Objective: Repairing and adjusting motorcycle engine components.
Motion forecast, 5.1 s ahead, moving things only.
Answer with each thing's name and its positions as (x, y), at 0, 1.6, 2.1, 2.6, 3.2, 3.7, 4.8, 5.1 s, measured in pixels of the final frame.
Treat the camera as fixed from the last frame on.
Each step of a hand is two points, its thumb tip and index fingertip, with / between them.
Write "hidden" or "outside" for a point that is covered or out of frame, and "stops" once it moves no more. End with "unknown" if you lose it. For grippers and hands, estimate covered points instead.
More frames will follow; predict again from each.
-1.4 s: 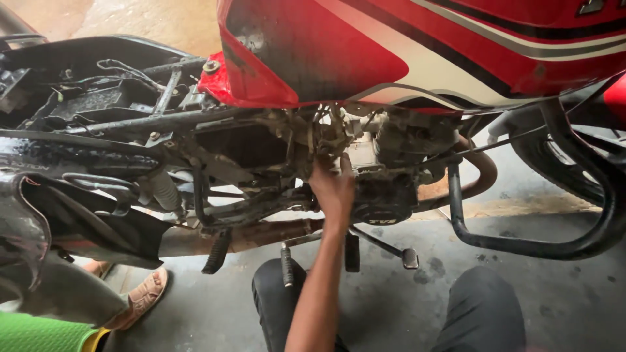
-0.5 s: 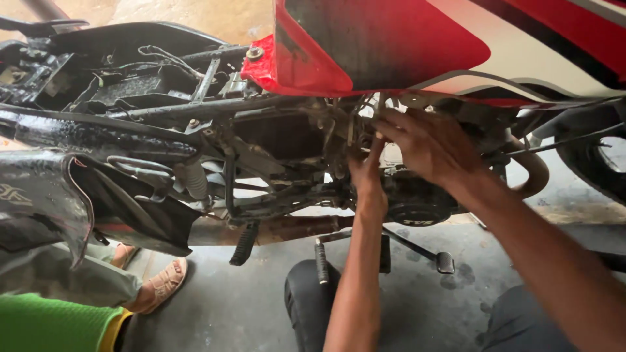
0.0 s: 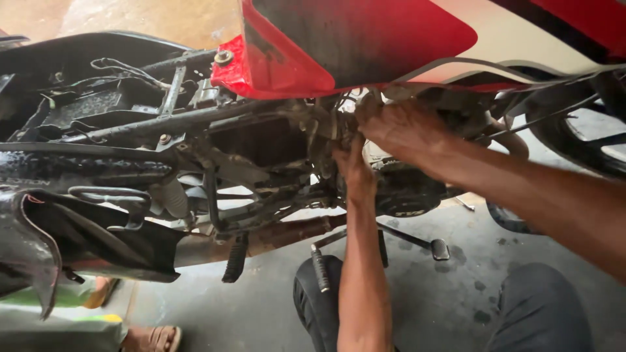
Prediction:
long yellow screwdriver with green handle: hidden outside (469, 267) (448, 218) (437, 212) (438, 221) (379, 208) (399, 218)
left hand: (360, 133)/(349, 118) (309, 126)/(314, 114) (339, 126)/(341, 115) (339, 135)/(326, 117) (353, 143)/(338, 147) (378, 147)/(384, 144) (336, 142)/(327, 132) (341, 140)/(320, 126)
right hand: (377, 120)/(372, 105) outside (521, 318)/(517, 284) (479, 258)/(478, 230) (465, 251)/(464, 228) (467, 268)/(455, 230) (399, 269)/(396, 229) (423, 276)/(421, 237)

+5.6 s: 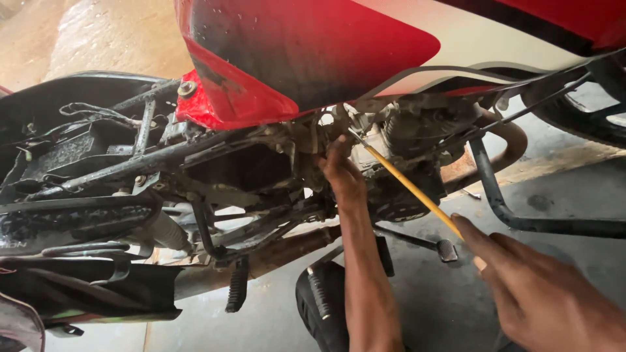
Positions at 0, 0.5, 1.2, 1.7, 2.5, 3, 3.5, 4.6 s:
long yellow screwdriver with green handle: (437, 211) (394, 209) (442, 242) (462, 241) outside hidden hidden hidden
metal combination pliers: outside outside outside outside outside outside (561, 303) (361, 154)
left hand: (343, 142)/(328, 129) (333, 143)/(317, 131) (372, 136)/(344, 120) (369, 128)/(354, 116) (331, 148)/(310, 125) (341, 139)/(337, 122) (353, 130)/(333, 113) (355, 133)/(340, 115)
right hand: (486, 277)/(459, 215) (426, 275)/(416, 225) (453, 274)/(435, 250) (474, 255)/(444, 260) outside outside (588, 348)/(568, 318) (397, 174)/(403, 145)

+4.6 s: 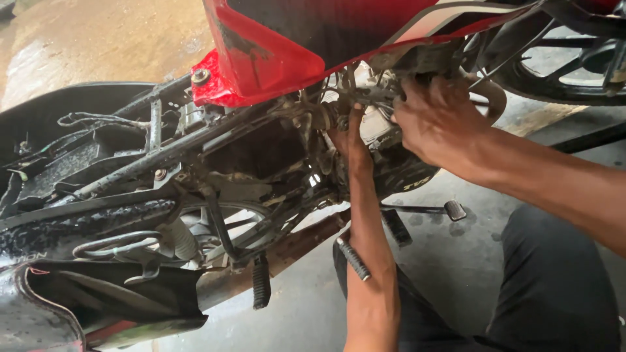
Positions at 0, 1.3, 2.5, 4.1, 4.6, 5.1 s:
metal combination pliers: (385, 103) (390, 102) (400, 100) (432, 158) hidden hidden
left hand: (358, 108)/(338, 97) (361, 107)/(334, 99) (366, 110)/(340, 98) (357, 107)/(327, 100) (345, 114)/(330, 109) (393, 151)/(367, 145)
right hand: (409, 132)/(409, 106) (398, 116)/(410, 108) (417, 134)/(412, 108) (445, 165)/(440, 179) unknown

